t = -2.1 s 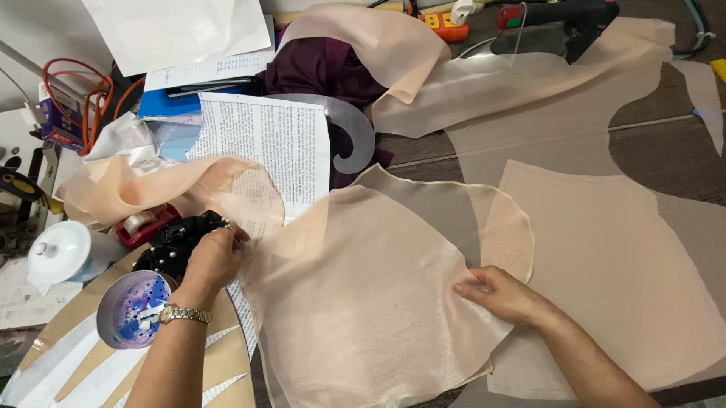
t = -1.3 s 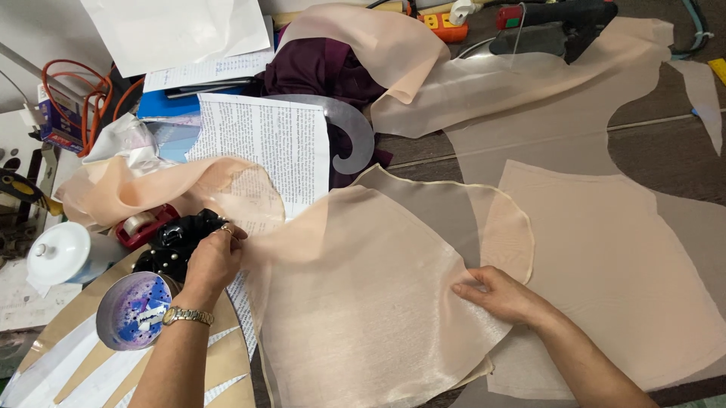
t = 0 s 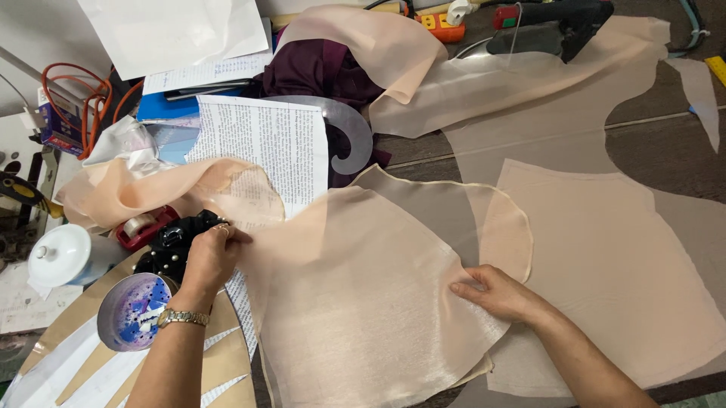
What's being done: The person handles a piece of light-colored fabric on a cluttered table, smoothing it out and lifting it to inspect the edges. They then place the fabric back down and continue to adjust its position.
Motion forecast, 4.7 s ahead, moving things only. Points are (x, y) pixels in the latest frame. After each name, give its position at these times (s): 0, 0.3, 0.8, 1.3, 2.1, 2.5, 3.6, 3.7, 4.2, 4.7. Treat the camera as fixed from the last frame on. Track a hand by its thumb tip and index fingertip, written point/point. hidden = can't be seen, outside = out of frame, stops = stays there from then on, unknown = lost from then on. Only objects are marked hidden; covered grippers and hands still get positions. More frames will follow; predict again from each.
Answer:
left hand: (238, 244)/(250, 242) (251, 246)/(252, 245) (241, 285)/(236, 261) (249, 393)/(251, 389) (261, 388)/(264, 404) (281, 393)/(274, 402) (279, 399)/outside (282, 402)/outside (283, 407)/outside (284, 407)/outside
right hand: (450, 294)/(453, 304) (448, 289)/(450, 300) (449, 284)/(445, 295) (449, 282)/(446, 289) (456, 288)/(468, 296) (454, 291)/(452, 303) (448, 286)/(440, 297) (447, 282)/(445, 296) (445, 280)/(442, 288) (449, 282)/(473, 287)

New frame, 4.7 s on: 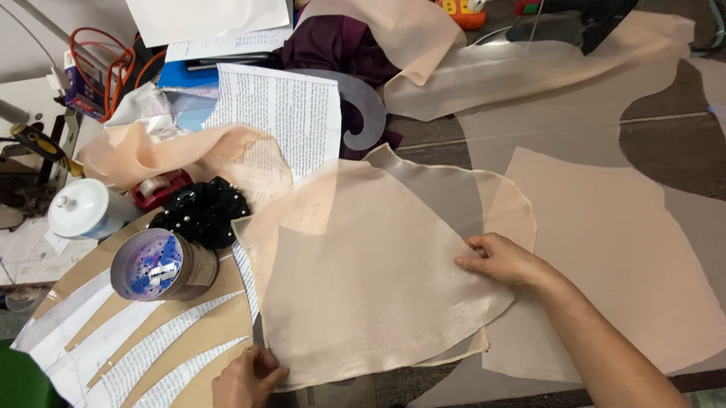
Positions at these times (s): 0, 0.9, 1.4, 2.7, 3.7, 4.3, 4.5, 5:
left hand: (285, 371)/(270, 373) (289, 367)/(258, 357) (290, 368)/(257, 357) (289, 368)/(256, 356) (289, 367)/(256, 357) (288, 369)/(257, 357) (288, 370)/(257, 356) (270, 356)/(274, 366)
right hand: (456, 260)/(479, 265) (472, 262)/(482, 264) (471, 260)/(484, 264) (473, 234)/(484, 241) (463, 238)/(459, 244) (454, 253)/(457, 254) (459, 248)/(460, 253) (469, 240)/(470, 243)

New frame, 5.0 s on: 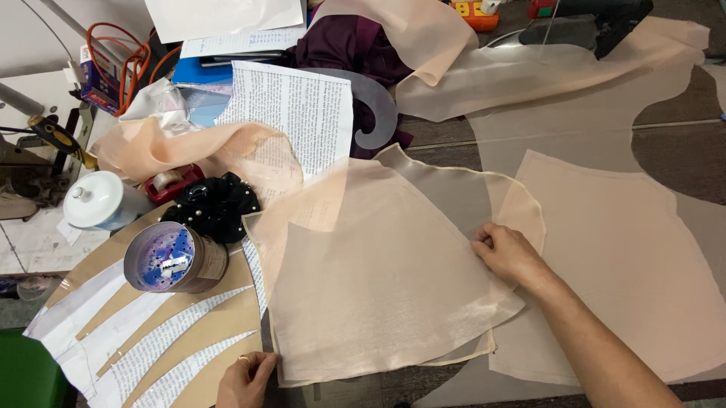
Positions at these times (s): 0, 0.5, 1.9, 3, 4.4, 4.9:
left hand: (274, 356)/(278, 366) (294, 361)/(283, 369) (294, 365)/(283, 373) (294, 365)/(283, 372) (291, 367)/(281, 376) (286, 379)/(277, 385)
right hand: (476, 245)/(477, 249) (465, 257)/(472, 254) (495, 242)/(489, 246) (476, 239)/(473, 248) (462, 247)/(466, 245) (476, 261)/(465, 263)

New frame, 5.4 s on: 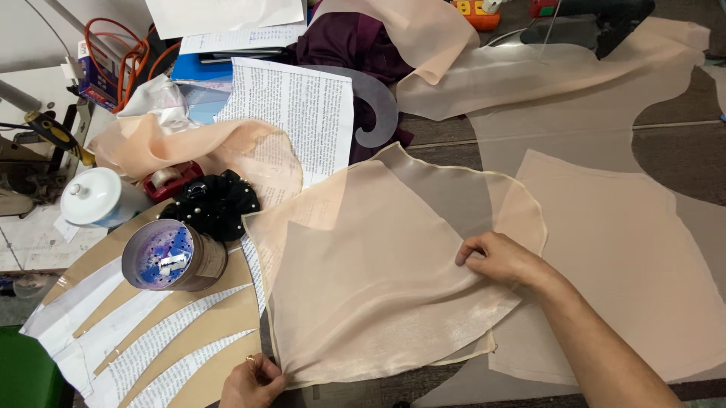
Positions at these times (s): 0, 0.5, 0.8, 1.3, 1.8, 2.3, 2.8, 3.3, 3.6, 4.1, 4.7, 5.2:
left hand: (288, 377)/(275, 384) (289, 376)/(279, 379) (286, 368)/(278, 365) (287, 355)/(286, 373) (287, 366)/(269, 364) (279, 346)/(271, 350) (276, 244)/(259, 245) (268, 253)/(260, 260) (268, 254)/(259, 261) (265, 251)/(253, 256) (246, 311)/(248, 311) (275, 374)/(270, 391)
right hand: (474, 262)/(459, 267) (460, 251)/(457, 257) (459, 257)/(457, 260) (460, 258)/(455, 259) (461, 259)/(454, 259) (458, 259)/(450, 259) (454, 262)/(449, 259) (452, 263)/(448, 262) (451, 262)/(449, 263) (450, 262)/(449, 264) (450, 262)/(450, 267) (457, 272)/(460, 273)

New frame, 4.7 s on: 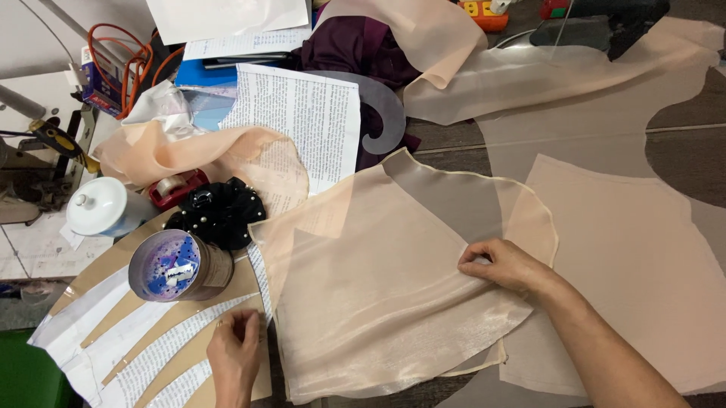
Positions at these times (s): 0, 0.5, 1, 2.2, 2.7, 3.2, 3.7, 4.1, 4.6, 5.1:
left hand: (254, 317)/(256, 317) (284, 381)/(278, 397) (295, 386)/(289, 395) (302, 387)/(293, 385) (302, 385)/(297, 384) (302, 385)/(298, 383) (301, 385)/(298, 383) (300, 380)/(298, 380) stops
right hand: (460, 267)/(460, 273) (467, 278)/(470, 278) (476, 288)/(479, 291) (499, 298)/(493, 300) (496, 309)/(484, 301) (505, 299)/(491, 306) (502, 299)/(491, 306) (495, 295)/(491, 306) (497, 293)/(492, 305) (510, 291)/(508, 305)

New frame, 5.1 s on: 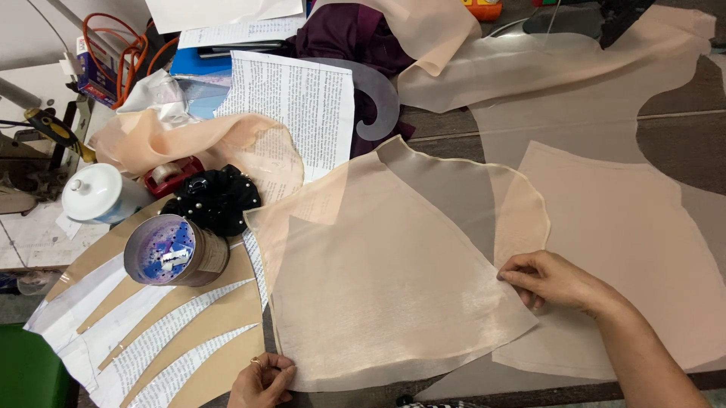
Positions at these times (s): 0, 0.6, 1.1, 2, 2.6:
right hand: (502, 277)/(500, 291) (511, 275)/(519, 293) (516, 274)/(513, 289) stops

